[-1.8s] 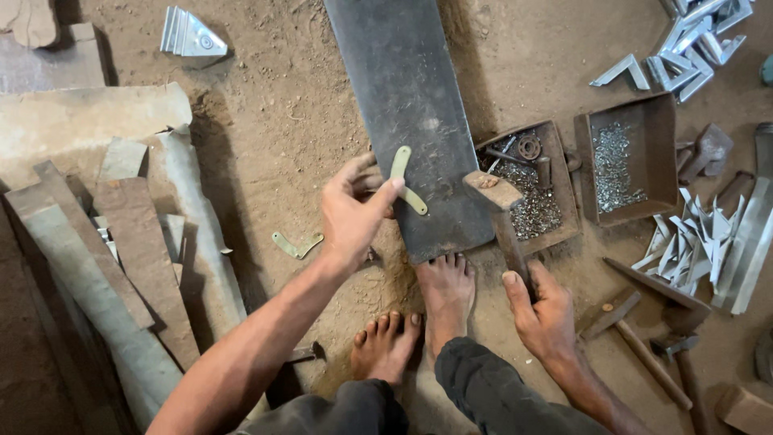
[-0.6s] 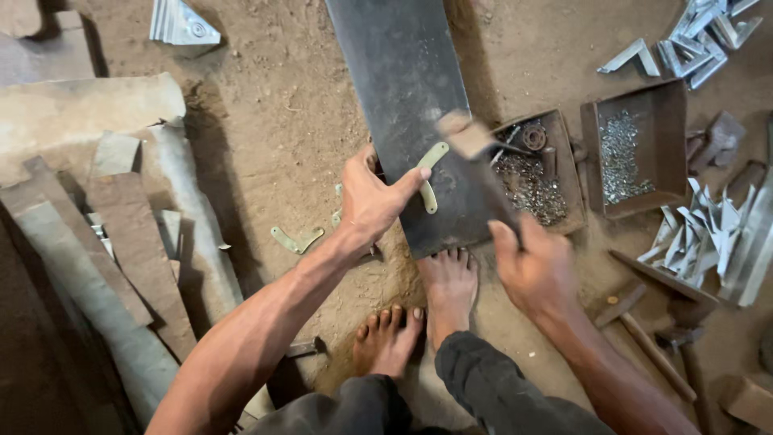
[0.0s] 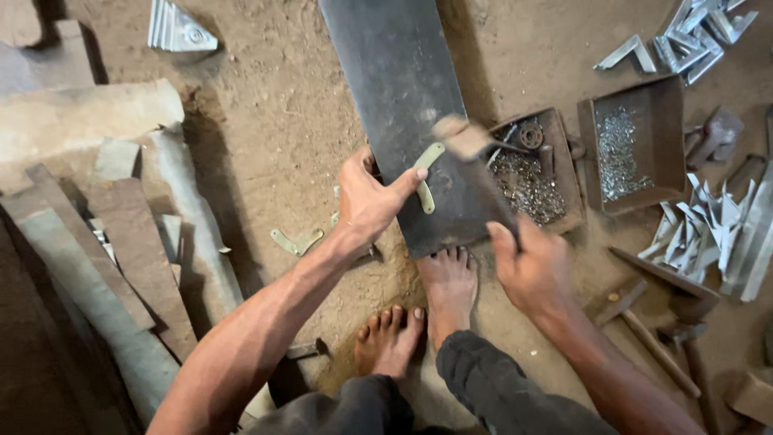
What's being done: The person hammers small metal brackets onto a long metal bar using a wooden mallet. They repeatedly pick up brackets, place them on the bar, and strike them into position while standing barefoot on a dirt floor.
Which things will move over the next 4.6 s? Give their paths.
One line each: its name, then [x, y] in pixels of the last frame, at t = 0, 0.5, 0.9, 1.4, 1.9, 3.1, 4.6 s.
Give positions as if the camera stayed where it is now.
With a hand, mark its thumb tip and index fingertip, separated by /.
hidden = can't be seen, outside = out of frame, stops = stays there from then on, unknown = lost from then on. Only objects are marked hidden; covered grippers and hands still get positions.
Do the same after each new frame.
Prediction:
hammer with wooden handle: [488, 187] [538, 235] [501, 292] [478, 268] [451, 242] [500, 203] [481, 175]
small brass two-arm hinged bracket: [424, 176] [424, 177] [392, 213] [460, 234] hidden [304, 135] [304, 135]
small brass two-arm hinged bracket: hidden hidden outside outside outside [415, 159] [413, 161]
left hand: [420, 172]/[405, 160] [424, 173]/[410, 161] [385, 235]/[391, 207] [459, 241]/[450, 248] [410, 232]/[411, 208] [422, 175]/[414, 155] [422, 178]/[411, 155]
right hand: [497, 234]/[510, 239] [509, 239]/[513, 236] [515, 319]/[528, 300] [470, 233]/[460, 243] [462, 258]/[460, 241] [496, 232]/[506, 222] [510, 216]/[525, 219]

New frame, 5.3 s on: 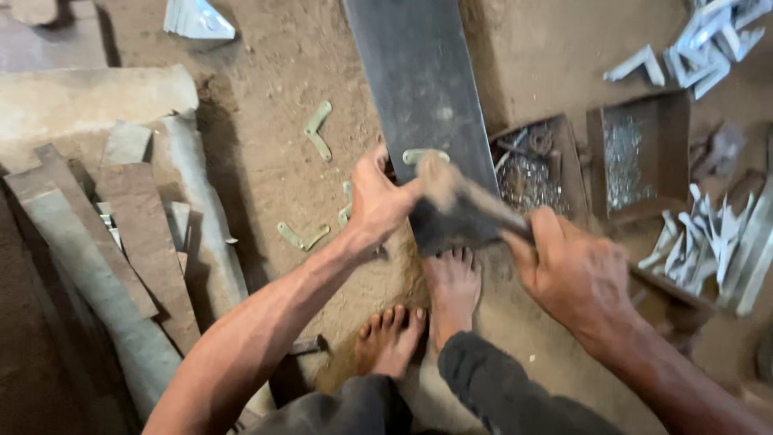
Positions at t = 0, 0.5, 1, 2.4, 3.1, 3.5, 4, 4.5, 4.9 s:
hammer with wooden handle: [481, 203] [507, 215] [491, 169] [498, 296] [488, 285] [488, 283] [487, 281] [518, 230] [528, 249]
small brass two-arm hinged bracket: [428, 157] [430, 161] [430, 160] [420, 159] [448, 204] [466, 232] [445, 175] [430, 174] [427, 144]
left hand: [434, 174]/[426, 154] [435, 179]/[425, 156] [434, 179]/[422, 154] [410, 149]/[398, 135] [427, 289]/[428, 277] [468, 239]/[454, 237] [434, 178]/[430, 158] [436, 189]/[427, 169] [435, 147]/[423, 137]
right hand: [514, 239]/[534, 225] [509, 245]/[520, 236] [520, 226]/[543, 230] [518, 311]/[535, 292] [493, 290]/[485, 282] [465, 243]/[462, 253] [487, 297]/[509, 283] [514, 265]/[517, 254] [525, 282]/[527, 277]

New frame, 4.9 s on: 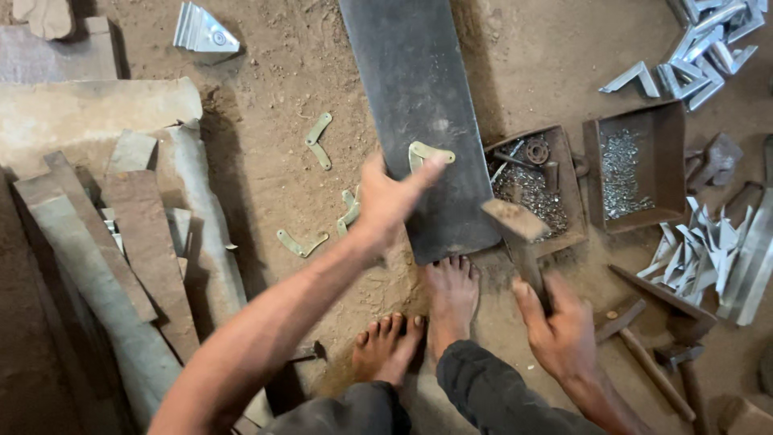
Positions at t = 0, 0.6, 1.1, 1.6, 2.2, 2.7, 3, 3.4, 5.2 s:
hammer with wooden handle: [527, 260] [558, 239] [582, 263] [556, 233] [590, 290] [560, 267] [538, 260] [536, 231] [514, 263]
small brass two-arm hinged bracket: [426, 155] [427, 162] [427, 161] [426, 161] [428, 163] [432, 175] [436, 190] [439, 190] [314, 157]
left hand: [434, 158]/[422, 148] [425, 150]/[419, 143] [426, 151]/[420, 144] [425, 150]/[418, 145] [426, 153]/[420, 149] [400, 174]/[415, 169] [415, 195]/[398, 148] [427, 191]/[423, 181] outside
right hand: [524, 293]/[526, 288] [511, 237]/[507, 238] [508, 234]/[515, 238] [492, 234]/[501, 241] [500, 244]/[510, 247] [548, 297]/[548, 327] [532, 298]/[527, 310] [522, 252]/[525, 255] [518, 297]/[518, 312]

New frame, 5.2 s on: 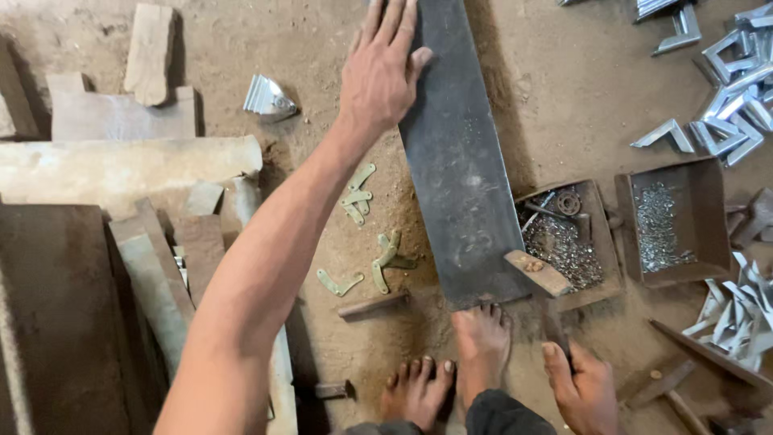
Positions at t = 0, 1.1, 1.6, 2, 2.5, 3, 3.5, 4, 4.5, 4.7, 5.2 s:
hammer with wooden handle: [548, 312] [522, 256] [550, 258] [519, 256] [532, 266] [527, 252] [549, 275] [536, 263] [548, 337] [526, 353] [539, 358]
small brass two-arm hinged bracket: hidden [459, 226] [468, 228] [461, 228] [466, 232] [468, 232] [469, 231] [466, 235] [466, 233] [465, 242] [465, 307]
left hand: [447, 43]/outside [474, 240]/[463, 229] [473, 242]/[466, 225] [470, 244]/[458, 230] [472, 246]/[460, 231] [472, 247]/[463, 229] [472, 246]/[465, 233] [467, 250]/[458, 234] [467, 247]/[459, 227] [456, 227]/[441, 211] [449, 326]/[456, 327]
right hand: [553, 348]/[553, 364] [546, 300]/[571, 297] [542, 294]/[545, 310] [539, 293]/[568, 296] [539, 302]/[541, 310] [544, 298]/[567, 299] [540, 310]/[537, 315] [540, 300]/[558, 309] [538, 355]/[548, 351] [530, 372]/[545, 351] [491, 342]/[461, 318]

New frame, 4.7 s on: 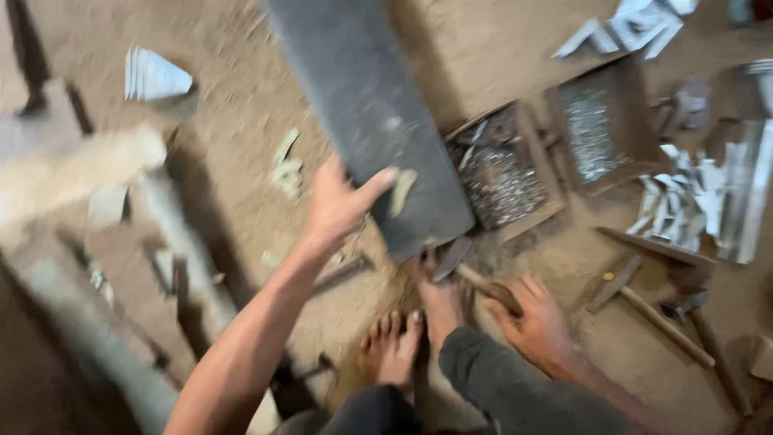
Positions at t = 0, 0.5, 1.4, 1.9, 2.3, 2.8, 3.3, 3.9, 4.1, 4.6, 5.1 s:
hammer with wooden handle: [483, 285] [497, 286] [520, 288] [489, 225] [495, 228] [465, 193] [449, 230] [486, 281] [513, 264] stops
small brass two-arm hinged bracket: [401, 190] [416, 255] [394, 189] [396, 189] [396, 189] [396, 188] [385, 198] [370, 210] [424, 259] [430, 273] [431, 251]
left hand: [386, 176]/[371, 163] [402, 277]/[410, 276] [389, 203]/[340, 154] [410, 206]/[400, 191] [409, 203]/[402, 188] [411, 202]/[402, 186] [410, 200]/[402, 191] [366, 216]/[367, 225] [404, 265]/[412, 256] [396, 286]/[412, 264] [401, 230]/[417, 213]
right hand: [491, 302]/[501, 279] [447, 282]/[415, 266] [523, 317]/[530, 305] [496, 262]/[501, 278] [495, 259]/[497, 256] [477, 240]/[479, 257] [468, 257]/[484, 247] [502, 308]/[514, 291] [463, 284]/[452, 246] [456, 284]/[457, 274] [449, 247]/[457, 236]

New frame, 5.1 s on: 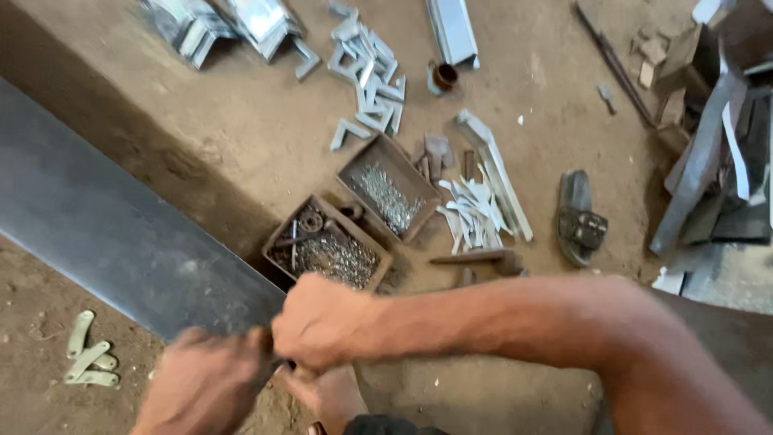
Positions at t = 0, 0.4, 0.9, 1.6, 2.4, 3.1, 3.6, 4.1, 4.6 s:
hammer with wooden handle: [360, 344] [360, 344] [351, 339] [329, 317] [398, 340] [308, 311] [313, 325] [348, 276] [340, 309]
small brass two-arm hinged bracket: [282, 373] [271, 355] [216, 322] [232, 331] [230, 330] [231, 329] [232, 330] [227, 327] [223, 325]
left hand: [250, 364]/[260, 337] [269, 372]/[264, 375] [211, 340]/[198, 347] [218, 328]/[215, 319] [218, 328]/[214, 318] [221, 326]/[216, 317] [223, 322]/[222, 320] [196, 350]/[218, 337] [222, 326]/[209, 313]
right hand: [297, 360]/[301, 344] [279, 357]/[282, 374] [369, 355]/[367, 326] [341, 342]/[348, 335] [335, 340]/[339, 331] [330, 342]/[335, 328] [334, 352]/[328, 321] [288, 364]/[275, 337] [365, 333]/[382, 351]

